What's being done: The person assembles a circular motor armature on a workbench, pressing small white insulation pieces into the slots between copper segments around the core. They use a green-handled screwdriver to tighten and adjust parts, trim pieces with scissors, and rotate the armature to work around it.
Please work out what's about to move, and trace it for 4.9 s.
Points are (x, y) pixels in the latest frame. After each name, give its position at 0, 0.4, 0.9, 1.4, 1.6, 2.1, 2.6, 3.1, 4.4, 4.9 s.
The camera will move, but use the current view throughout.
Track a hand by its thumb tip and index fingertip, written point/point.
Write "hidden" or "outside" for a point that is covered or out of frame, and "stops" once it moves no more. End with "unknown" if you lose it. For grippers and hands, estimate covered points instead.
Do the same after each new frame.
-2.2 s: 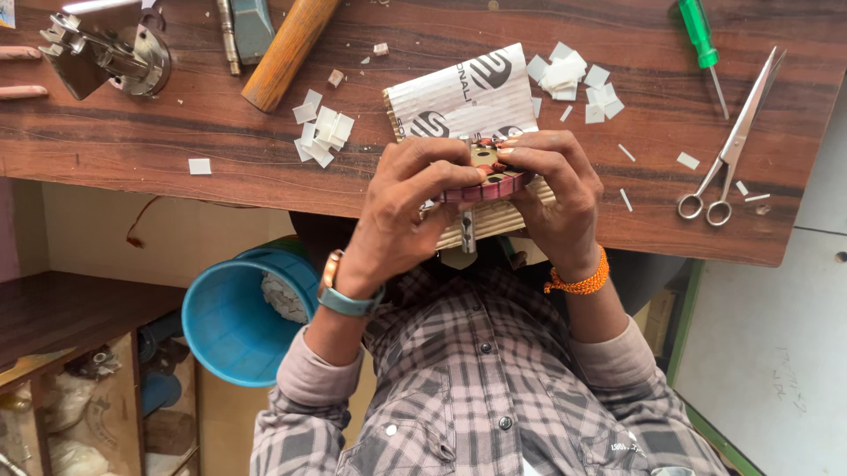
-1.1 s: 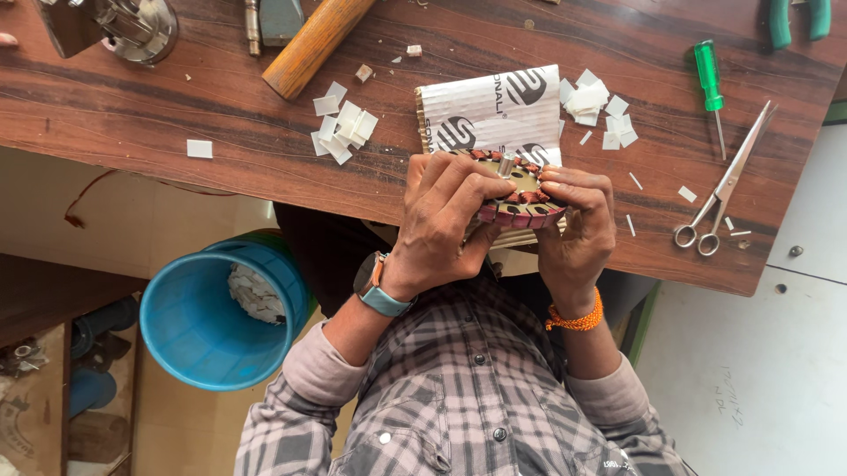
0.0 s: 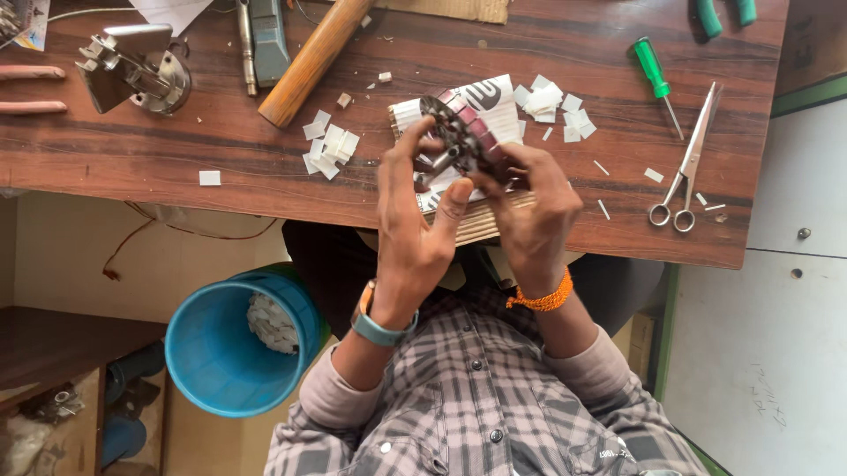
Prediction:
circular motor armature with shaft: (466, 136) (435, 139) (483, 142) (483, 145) (475, 157) (475, 165) stops
green-handled screwdriver: (656, 81) (651, 65) (699, 80) (632, 191) (611, 178) (582, 176) (579, 174) (557, 151) (601, 166) (582, 173)
left hand: (468, 187)/(427, 123) (440, 162)/(387, 96) (479, 169)/(466, 120) (476, 168)/(477, 107) (468, 182)/(459, 96) (471, 190)/(459, 107) (473, 194)/(452, 114) (475, 190)/(487, 138) (483, 190)/(481, 146) (476, 194)/(477, 151)
right hand: (476, 167)/(502, 140) (641, 89)/(639, 83) (680, 84)/(715, 36) (597, 196)/(640, 143) (577, 177)/(650, 112) (549, 168)/(624, 114) (549, 172)/(612, 117) (529, 172)/(574, 96) (570, 171)/(638, 119) (558, 176)/(609, 135)

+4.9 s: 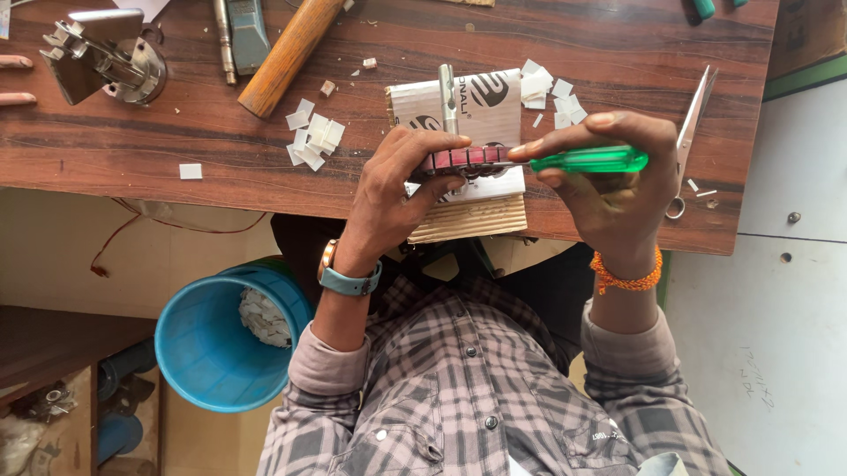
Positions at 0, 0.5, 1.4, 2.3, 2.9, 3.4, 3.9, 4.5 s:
circular motor armature with shaft: (463, 160) (461, 163) (456, 148) (458, 137) (458, 132) (466, 140) (466, 178) (468, 208)
green-handled screwdriver: (572, 161) (542, 171) (534, 204) (537, 201) (517, 204) (513, 220) (656, 135) (623, 98)
left hand: (464, 184)/(464, 140) (469, 187)/(471, 144) (465, 170)/(459, 124) (460, 155)/(460, 112) (460, 149)/(458, 107) (465, 158)/(471, 113) (469, 200)/(442, 111) (462, 226)/(459, 150)
right hand: (547, 165)/(598, 121) (515, 175)/(542, 149) (484, 187)/(496, 174) (489, 171)/(509, 166) (476, 169)/(494, 170) (476, 170)/(495, 174) (624, 169)/(635, 178) (493, 204)/(486, 186)

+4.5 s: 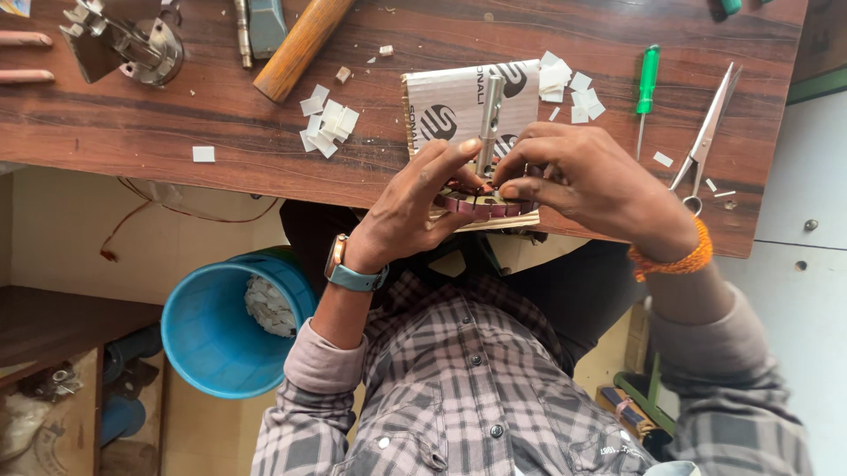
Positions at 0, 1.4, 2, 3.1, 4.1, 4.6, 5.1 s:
circular motor armature with shaft: (482, 198) (485, 190) (484, 191) (481, 197) (484, 194) (483, 183) (484, 179)
left hand: (474, 218)/(475, 138) (466, 208)/(484, 177) (473, 209)/(481, 173) (464, 200)/(481, 173) (474, 211)/(485, 177) (466, 201)/(478, 168) (460, 201)/(476, 165)
right hand: (507, 195)/(501, 177) (536, 154)/(520, 158) (503, 184)/(502, 168) (502, 193)/(498, 174) (519, 193)/(501, 178) (497, 173)/(496, 159) (496, 169)/(488, 159)

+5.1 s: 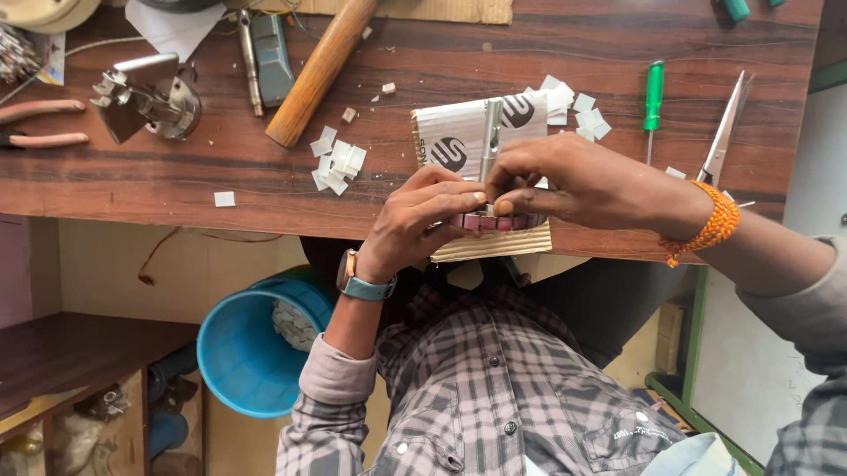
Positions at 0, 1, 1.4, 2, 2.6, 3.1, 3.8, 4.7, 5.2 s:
circular motor armature with shaft: (490, 213) (481, 183) (488, 165) (481, 173) (483, 184) (490, 193) (474, 170) (467, 168) (484, 171)
left hand: (468, 231)/(481, 198) (477, 203)/(473, 148) (497, 184)/(497, 131) (485, 187)/(489, 150) (490, 193)/(486, 167) (493, 204)/(495, 177) (455, 180)/(478, 174) (468, 206)/(420, 158) (469, 181)/(455, 156)
right hand: (500, 207)/(492, 195) (592, 179)/(593, 180) (566, 198)/(576, 191) (521, 172)/(508, 180) (520, 193)/(533, 155) (500, 211)/(490, 158) (489, 186)/(475, 135) (482, 182)/(469, 124) (630, 192)/(630, 172)

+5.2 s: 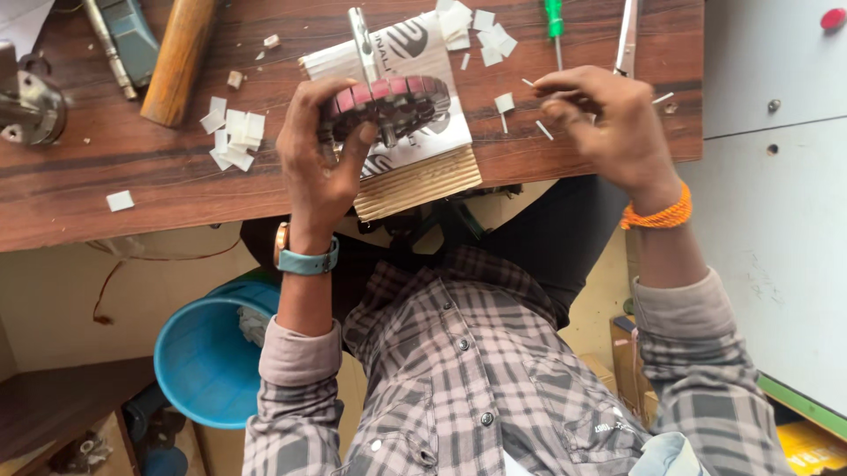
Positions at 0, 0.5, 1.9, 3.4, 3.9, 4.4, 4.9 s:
circular motor armature with shaft: (385, 107) (390, 111) (371, 128) (390, 114) (393, 109) stops
small white insulation piece: (504, 102) (514, 69) (348, 32) (424, 27) (417, 116) (419, 112) (410, 120)
left hand: (373, 122)/(349, 94) (394, 131)/(367, 86) (324, 97)/(302, 69) (394, 132)/(369, 53) (401, 130)/(384, 77) (407, 121)/(399, 77) (403, 119)/(398, 81)
right hand: (546, 104)/(541, 82) (525, 65)/(507, 48) (349, 26)/(353, 18) (430, 30)/(439, 6) (426, 110)/(432, 108) (429, 105)/(425, 106) (438, 113)/(411, 100)

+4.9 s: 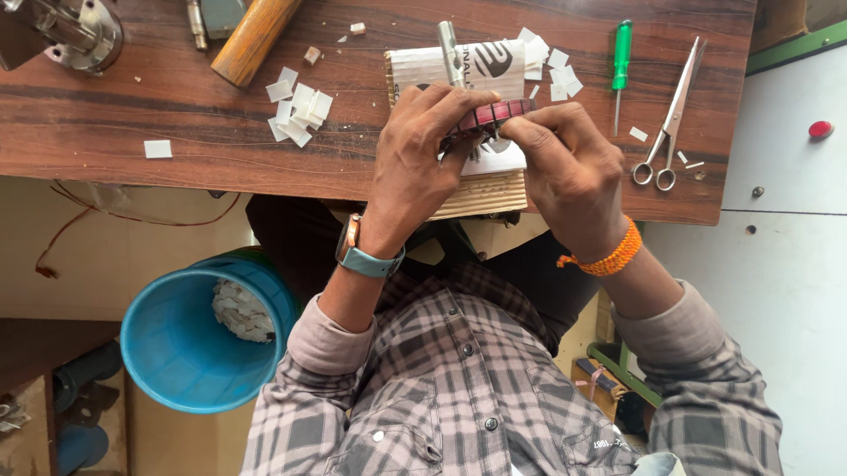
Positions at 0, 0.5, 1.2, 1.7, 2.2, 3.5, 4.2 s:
circular motor armature with shaft: (482, 118) (479, 123) (482, 121) (480, 112) (477, 113) (467, 139) (458, 164)
small white insulation piece: (498, 135) (493, 137) (493, 138) (487, 126) (480, 129) hidden hidden
left hand: (482, 133)/(495, 96) (477, 139)/(497, 97) (481, 139)/(476, 104) (480, 136)/(477, 101) (477, 133)/(470, 99) (457, 164)/(468, 119) (465, 188)/(453, 140)
right hand: (520, 134)/(507, 117) (505, 133)/(506, 124) (500, 135)/(503, 127) (504, 137)/(494, 123) (496, 137)/(487, 126) (480, 167)/(482, 104) (471, 181)/(471, 131)

